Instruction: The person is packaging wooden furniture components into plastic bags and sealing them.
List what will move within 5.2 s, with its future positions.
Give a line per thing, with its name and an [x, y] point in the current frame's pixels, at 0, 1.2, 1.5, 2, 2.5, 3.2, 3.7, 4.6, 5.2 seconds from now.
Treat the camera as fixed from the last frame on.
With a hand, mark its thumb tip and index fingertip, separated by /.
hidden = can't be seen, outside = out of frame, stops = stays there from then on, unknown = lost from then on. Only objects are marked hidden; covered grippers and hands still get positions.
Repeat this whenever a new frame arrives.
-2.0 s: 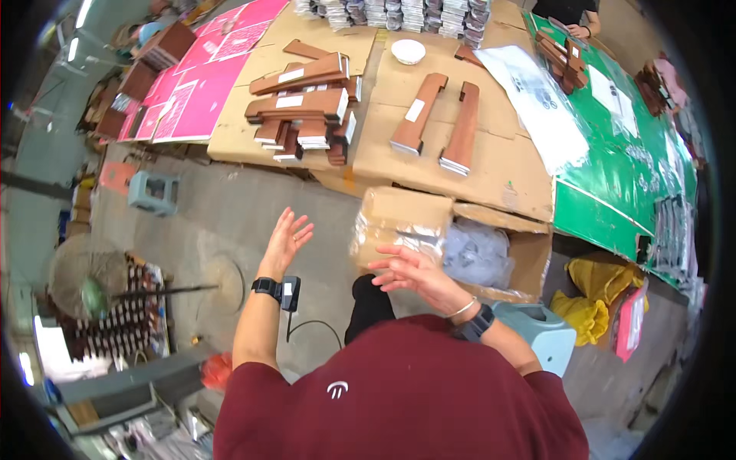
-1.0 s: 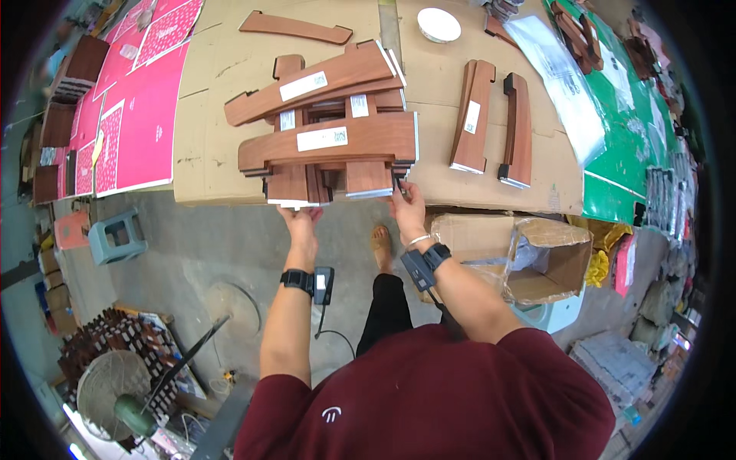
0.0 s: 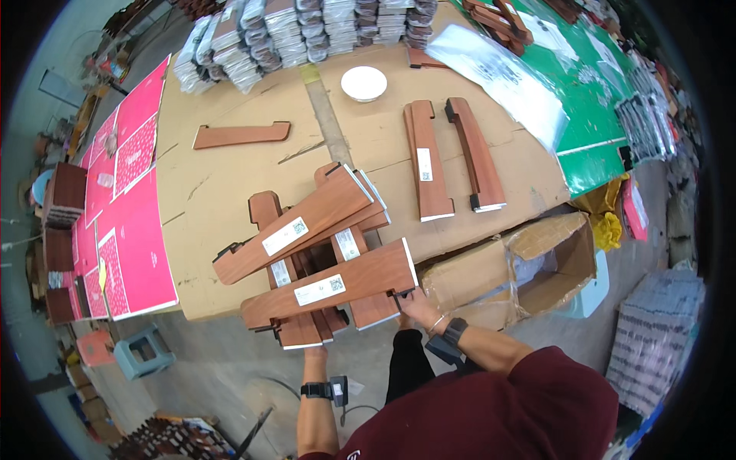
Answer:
crisscross stack of brown wooden parts: [319, 259] [475, 146] [456, 145] [465, 142] stops
left hand: [311, 316]/[312, 302] [393, 152]/[388, 145] [368, 145]/[356, 125] [321, 275]/[314, 265] [505, 310]/[498, 297] [560, 231]/[547, 219] [572, 187]/[561, 182] [631, 117]/[615, 116] [624, 132]/[626, 140]
right hand: [391, 300]/[393, 294] [421, 227]/[428, 219] [411, 259]/[430, 246] [508, 351]/[495, 344] [545, 312]/[539, 305] [566, 283]/[565, 275] [581, 243]/[576, 235] [657, 174]/[656, 182] [656, 144]/[661, 141]

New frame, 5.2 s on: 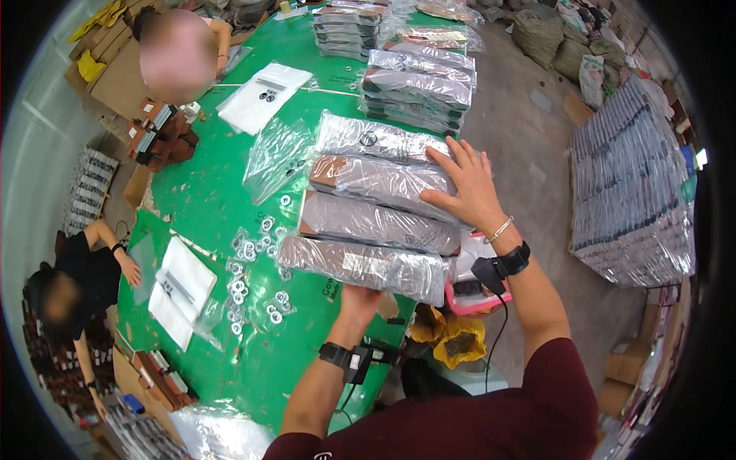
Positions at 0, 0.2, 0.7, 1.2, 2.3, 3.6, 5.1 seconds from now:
stack of plastic-wrapped wooden parts: [377, 207] [383, 191] [403, 135] [406, 135] [395, 167] stops
left hand: [351, 260]/[370, 250] [366, 246]/[381, 237] [396, 186]/[397, 183] [375, 179]/[385, 191] [330, 459]/[322, 453] outside/[324, 459] outside
right hand: [423, 198]/[433, 152] [435, 180]/[441, 138] [448, 117]/[448, 90] [447, 107]/[453, 81] [431, 426]/[429, 421] unknown

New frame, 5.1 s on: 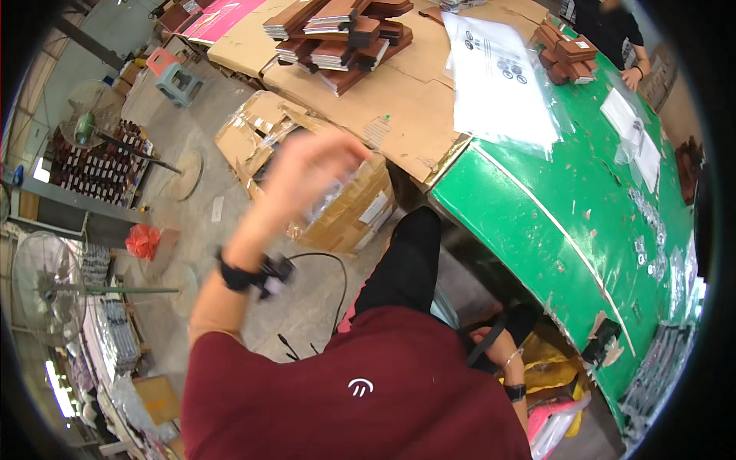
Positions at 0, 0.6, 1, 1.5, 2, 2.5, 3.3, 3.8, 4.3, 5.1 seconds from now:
small translucent plastic bag with printed text: hidden hidden hidden hidden [307, 132] [513, 224] [527, 246] [535, 218] [545, 218] [549, 222]
left hand: [345, 166]/[365, 155] [327, 190]/[340, 181] [314, 199]/[320, 192] [323, 200]/[324, 192] [312, 99]/[332, 101] [483, 201]/[485, 180] [478, 186]/[479, 191] [509, 240]/[536, 210] [502, 262]/[527, 216] [499, 255]/[522, 209]
right hand: [474, 337]/[473, 335] [509, 326]/[511, 317] [494, 304]/[497, 292] [495, 311]/[498, 297] [447, 237]/[462, 175] [505, 215]/[507, 196] [524, 263]/[525, 257] [549, 226]/[555, 228] [527, 255]/[543, 224] [519, 269]/[538, 248]

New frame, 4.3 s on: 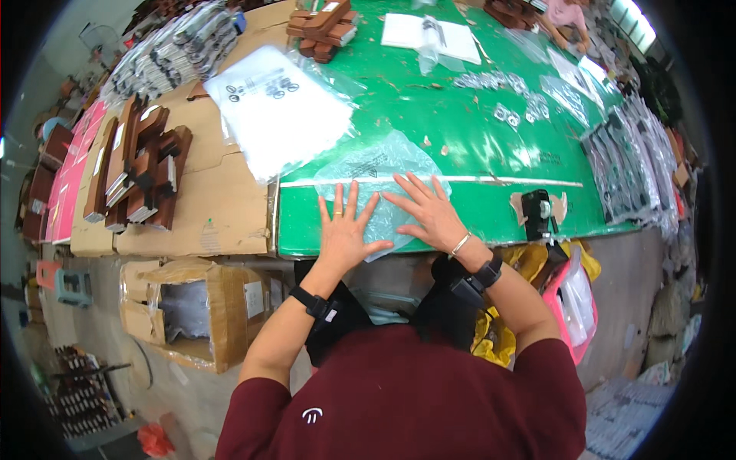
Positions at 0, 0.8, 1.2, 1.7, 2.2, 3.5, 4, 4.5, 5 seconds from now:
small translucent plastic bag with printed text: [382, 190] [389, 189] [376, 191] [376, 191] [376, 191] [376, 191] [376, 191] [376, 191] [370, 206]
set of brown wooden legs with white label: hidden hidden [123, 137] [123, 137] [128, 136] [166, 54] [486, 200] [474, 218] [372, 175]
left hand: [390, 244]/[377, 193] [383, 241]/[368, 191] [339, 176]/[292, 128] [147, 131]/[114, 131] [139, 162]/[112, 144] [170, 118]/[144, 87] [411, 275]/[439, 233] [421, 256]/[453, 261] [372, 259]/[378, 235]
right hand: [404, 221]/[394, 188] [406, 239]/[406, 209] [400, 232]/[389, 207] [404, 226]/[399, 200] [401, 225]/[396, 203] [390, 228]/[385, 204] [475, 217]/[422, 158] [515, 251]/[455, 199] [386, 198]/[385, 160]

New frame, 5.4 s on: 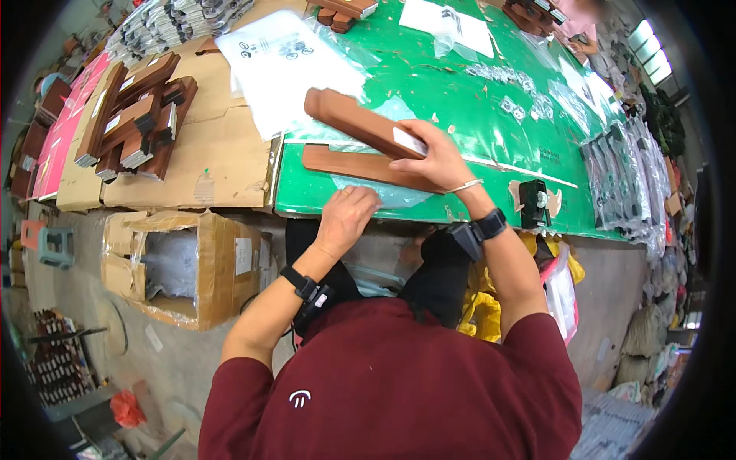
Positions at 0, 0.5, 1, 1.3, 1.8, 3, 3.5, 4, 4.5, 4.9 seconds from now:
small translucent plastic bag with printed text: [379, 184] [377, 164] [377, 164] [397, 131] [375, 163] hidden [402, 197] stops
set of brown wooden legs with white label: [377, 138] [384, 137] [404, 110] [441, 122] [392, 120] [388, 174] [382, 172] [383, 175] [394, 173] [394, 173]
large clear plastic bag with warning symbols: hidden hidden hidden hidden hidden [294, 66] [294, 63] [288, 67] [303, 95] [337, 162]
left hand: [376, 208]/[374, 202] [307, 118]/[300, 110] [334, 123]/[326, 106] [387, 129]/[372, 111] [367, 196]/[374, 192] [348, 160]/[344, 120] [303, 107]/[295, 98] [278, 71]/[275, 74] [307, 153]/[321, 130] [323, 215]/[348, 201]
right hand: [393, 168]/[398, 129] [396, 171]/[405, 127] [409, 156]/[428, 117] [438, 167]/[462, 134] [394, 153]/[411, 107] [383, 194]/[384, 146] [423, 173]/[424, 152] [424, 170]/[423, 154] [412, 90]/[367, 109] [389, 145]/[382, 156]

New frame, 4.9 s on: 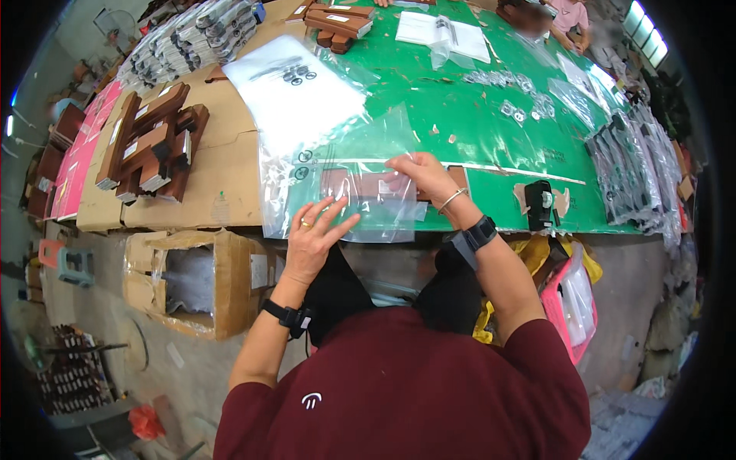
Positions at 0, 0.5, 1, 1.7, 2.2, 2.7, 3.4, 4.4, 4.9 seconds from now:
small translucent plastic bag with printed text: [404, 207] [404, 207] [404, 207] [404, 207] [404, 207] [404, 207] [404, 207] [404, 191] [387, 248]
set of brown wooden legs with white label: [391, 184] [391, 184] [391, 184] [391, 184] [391, 184] [391, 184] [391, 184] [405, 198] [399, 228]
large clear plastic bag with warning symbols: [339, 178] [339, 190] [288, 131] [288, 178] [297, 223] [307, 232] [311, 237] [242, 168] [282, 161]
left hand: [332, 229]/[355, 214] [321, 233]/[341, 216] [208, 157]/[232, 137] [264, 222]/[285, 215] [322, 298]/[324, 307] [317, 256]/[316, 257] [259, 242]/[265, 241] [226, 177]/[213, 148] [327, 186]/[344, 145]
right hand: [390, 159]/[386, 169] [406, 177]/[399, 183] [372, 173]/[376, 151] [362, 181]/[360, 185] [339, 229]/[362, 225] [332, 266]/[350, 259] [374, 235]/[371, 211] [424, 221]/[425, 182] [402, 246]/[411, 220]

